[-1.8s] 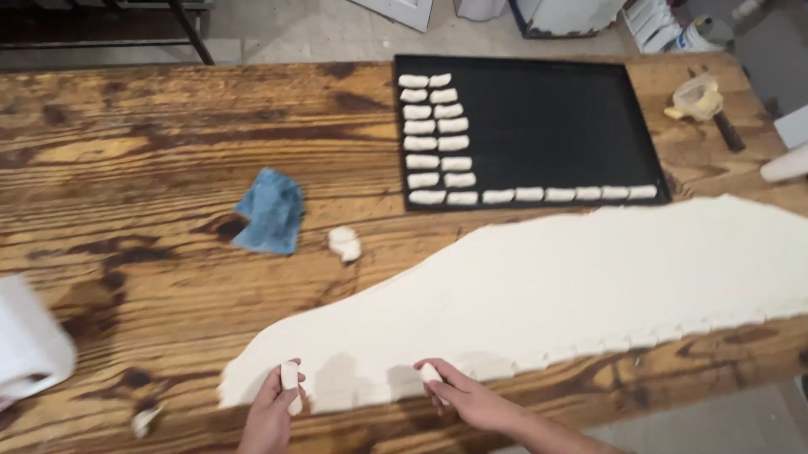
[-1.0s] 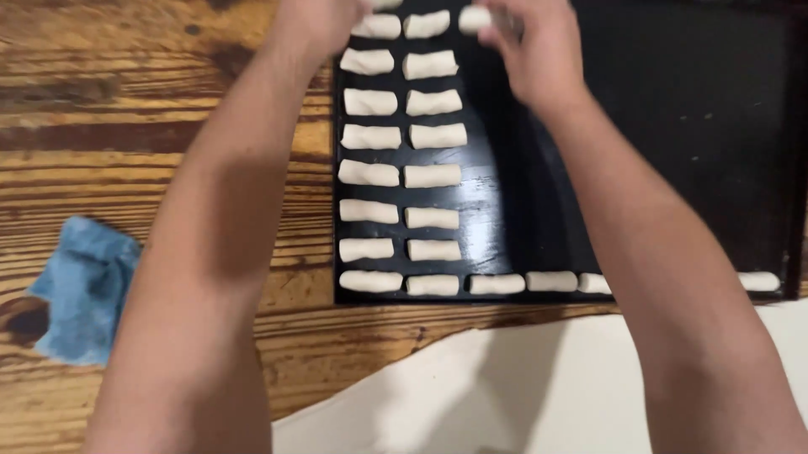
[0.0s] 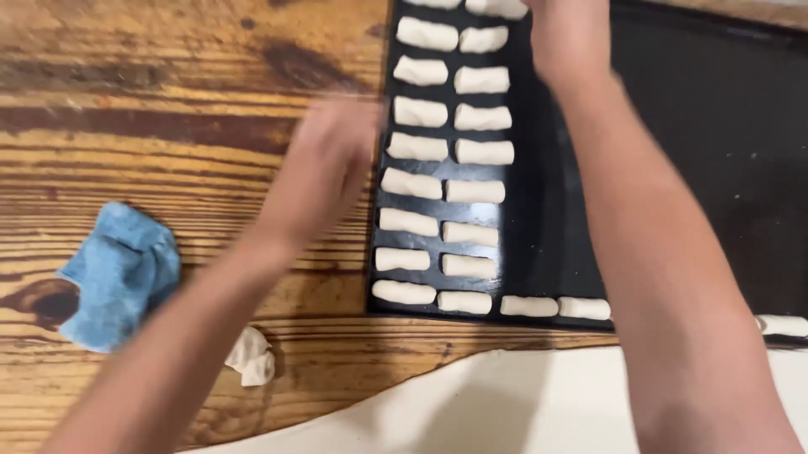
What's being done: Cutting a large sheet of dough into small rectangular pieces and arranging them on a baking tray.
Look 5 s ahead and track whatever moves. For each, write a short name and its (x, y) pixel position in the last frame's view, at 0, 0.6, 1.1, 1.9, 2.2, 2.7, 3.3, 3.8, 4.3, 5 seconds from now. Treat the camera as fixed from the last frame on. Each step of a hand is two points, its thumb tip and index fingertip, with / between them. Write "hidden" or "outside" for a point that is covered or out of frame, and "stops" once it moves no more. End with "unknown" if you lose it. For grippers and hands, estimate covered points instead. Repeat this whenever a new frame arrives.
small dough roll: hidden outside outside outside outside (505, 330) (529, 261) (520, 276) stops
small dough roll: hidden outside outside outside outside (578, 377) (579, 278) (580, 293) stops
left hand: (366, 139)/(383, 110) outside outside outside outside (492, 349)/(511, 332) (493, 261)/(524, 255) outside outside outside

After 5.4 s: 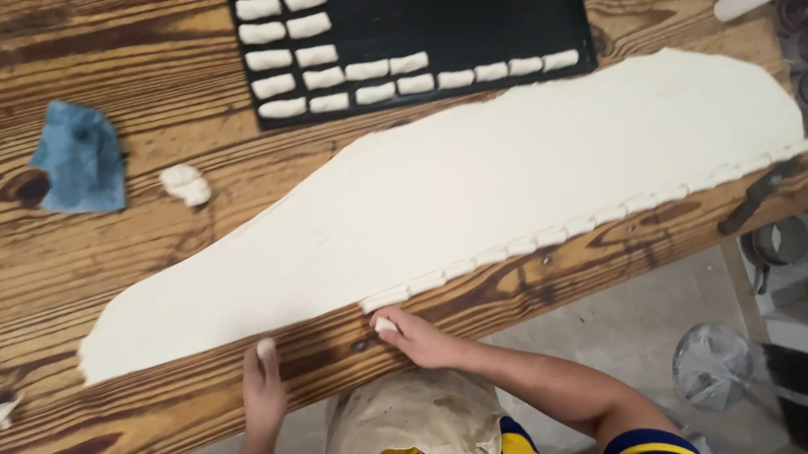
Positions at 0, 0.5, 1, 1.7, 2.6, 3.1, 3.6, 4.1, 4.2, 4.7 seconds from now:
small dough roll: (266, 351) (446, 55) (447, 63) hidden (440, 59) stops
small dough roll: (385, 325) (488, 50) stops
small dough roll: (385, 299) (385, 299) (385, 299) (381, 302) (337, 301) (331, 364) (344, 321) (528, 38) (527, 42) (527, 49)
small dough roll: (425, 281) (425, 281) (425, 281) (426, 284) (410, 290) (454, 336) (538, 257) (571, 35) (562, 34) (554, 40)
small dough roll: (460, 267) (460, 267) (460, 267) (460, 267) (460, 267) (460, 267) (460, 267) (460, 267) (460, 267) (443, 272)
left hand: (271, 347)/(280, 343) (437, 62)/(449, 52) (429, 66)/(447, 56) (405, 333)/(387, 305) (373, 310)/(346, 283) (360, 362)/(359, 345) (359, 294)/(352, 279) (538, 49)/(540, 28) (532, 50)/(534, 33) (527, 54)/(527, 43)
right hand: (380, 331)/(371, 327) (493, 59)/(490, 43) (482, 54)/(477, 43) (433, 328)/(419, 290) (391, 330)/(383, 285) (442, 348)/(438, 339) (540, 241)/(517, 235) (572, 39)/(572, 24) (564, 35)/(565, 23) (560, 42)/(556, 25)

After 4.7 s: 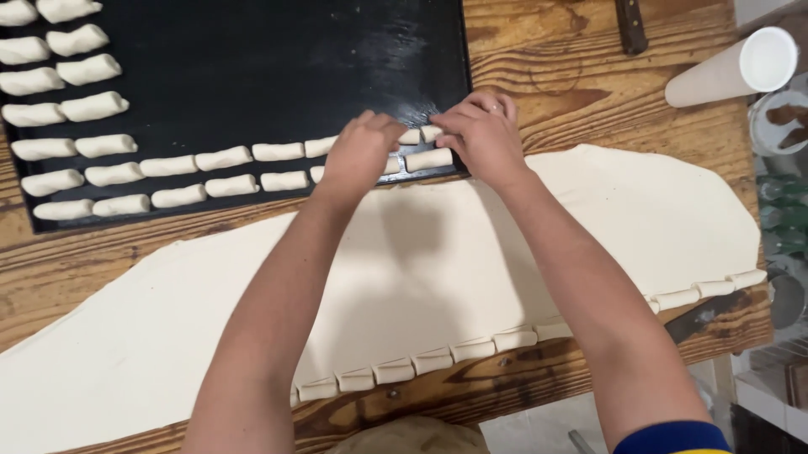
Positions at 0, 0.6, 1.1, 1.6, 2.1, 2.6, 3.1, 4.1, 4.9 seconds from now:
small dough roll: (407, 136) (393, 134) (381, 132) stops
small dough roll: (268, 406) (242, 412) (261, 406) (198, 415) (180, 437) (171, 138) (170, 148) stops
small dough roll: (317, 390) (317, 390) (292, 417) (271, 412) (315, 423) (195, 142) (205, 142) (214, 135) (214, 135)
small dough roll: (356, 381) (356, 381) (356, 381) (356, 381) (356, 381) (356, 381) (356, 381) (323, 391) outside
small dough roll: (394, 372) (394, 372) (394, 372) (394, 372) (394, 372) (394, 372) (394, 372) (365, 406) (391, 441)
left hand: (402, 145)/(404, 131) (268, 440)/(266, 413) (254, 426)/(266, 408) (226, 425)/(208, 392) (171, 447)/(189, 425) (163, 149)/(162, 126) (157, 153)/(157, 138) (330, 403)/(334, 389) outside/(304, 446)
right hand: (438, 139)/(436, 116) (334, 447)/(326, 413) (299, 427)/(292, 411) (243, 436)/(238, 397) (308, 434)/(311, 424) (193, 147)/(188, 137) (218, 161)/(212, 137) (369, 415)/(369, 396) outside/(379, 435)

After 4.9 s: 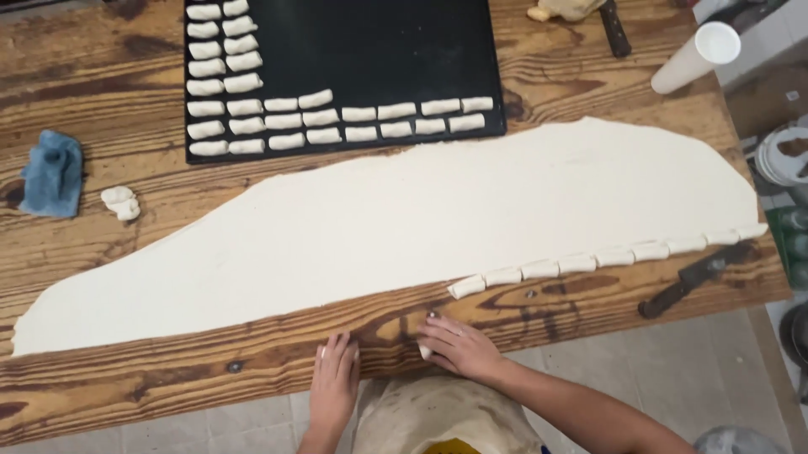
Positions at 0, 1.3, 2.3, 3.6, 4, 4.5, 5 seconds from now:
small dough roll: (335, 353) (362, 93) stops
small dough roll: (429, 346) (387, 92) (395, 86) stops
small dough roll: (467, 286) (467, 286) (437, 301) (381, 292) (361, 350) (430, 91) (440, 91)
small dough roll: (504, 276) (504, 276) (482, 303) (462, 286) (509, 322) (477, 88) (465, 86)
left hand: (359, 359)/(356, 340) (356, 99)/(359, 81) (439, 308)/(444, 296) (405, 283)/(392, 251) (361, 347)/(366, 344) (428, 103)/(429, 87) (436, 96)/(438, 84)
right hand: (427, 354)/(419, 334) (398, 106)/(391, 88) (486, 303)/(483, 294) (444, 308)/(429, 277) (505, 321)/(497, 316) (479, 94)/(477, 80) (471, 85)/(469, 68)

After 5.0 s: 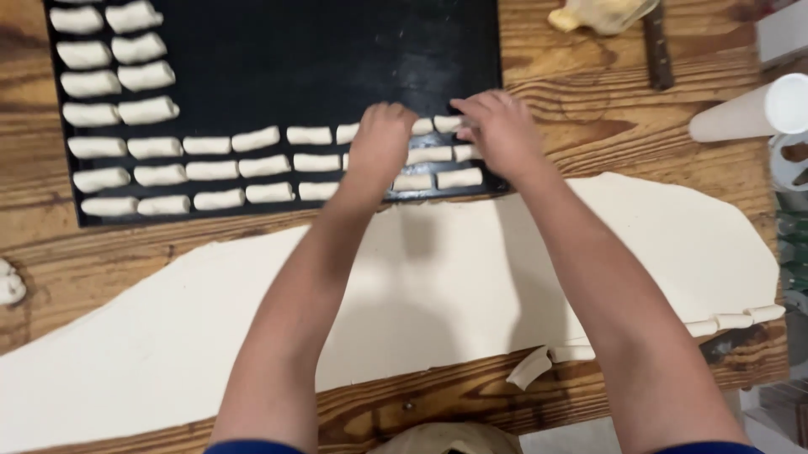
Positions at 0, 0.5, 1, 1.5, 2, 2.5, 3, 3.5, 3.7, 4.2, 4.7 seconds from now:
small dough roll: (529, 367) (536, 354) (489, 389) (360, 422) (354, 429) (347, 437) (227, 215) (217, 101) (219, 98) (200, 99) (200, 99)
small dough roll: (572, 352) (572, 352) (519, 373) (505, 415) (518, 432) (503, 420) (358, 230) (248, 96) (246, 93) (257, 92) (257, 92)
left hand: (411, 130)/(415, 115) (556, 409)/(539, 353) (512, 385)/(504, 367) (381, 434)/(378, 409) (366, 381)/(367, 355) (349, 443)/(355, 424) (239, 235)/(231, 202) (212, 105)/(215, 93) (211, 106)/(213, 87) (452, 378)/(469, 370) (614, 361)/(629, 323)
right hand: (459, 128)/(457, 105) (575, 379)/(587, 352) (516, 378)/(512, 360) (493, 429)/(488, 387) (487, 434)/(486, 387) (496, 424)/(489, 401) (357, 237)/(363, 202) (255, 102)/(255, 92) (258, 106)/(253, 83) (470, 400)/(467, 383) (629, 339)/(639, 308)

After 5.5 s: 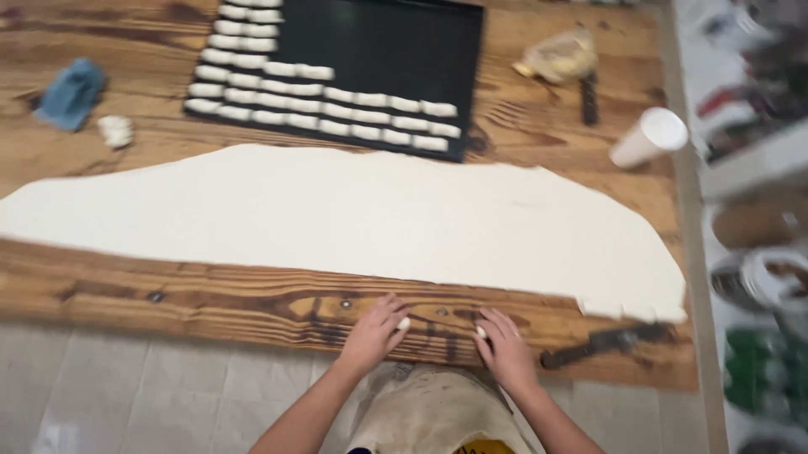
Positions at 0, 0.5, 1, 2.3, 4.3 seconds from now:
small dough roll: (399, 324) (389, 274) hidden (353, 85) (353, 85)
small dough roll: (486, 330) (484, 289) (497, 308) (387, 90) (387, 90)
small dough roll: (639, 311) (639, 311) (639, 311) (639, 311) (490, 340)
left hand: (406, 331)/(407, 312) (415, 263)/(403, 231) unknown
right hand: (476, 341)/(478, 323) (456, 290)/(463, 259) (492, 287)/(492, 282) (393, 169)/(395, 159) (486, 338)/(480, 323)

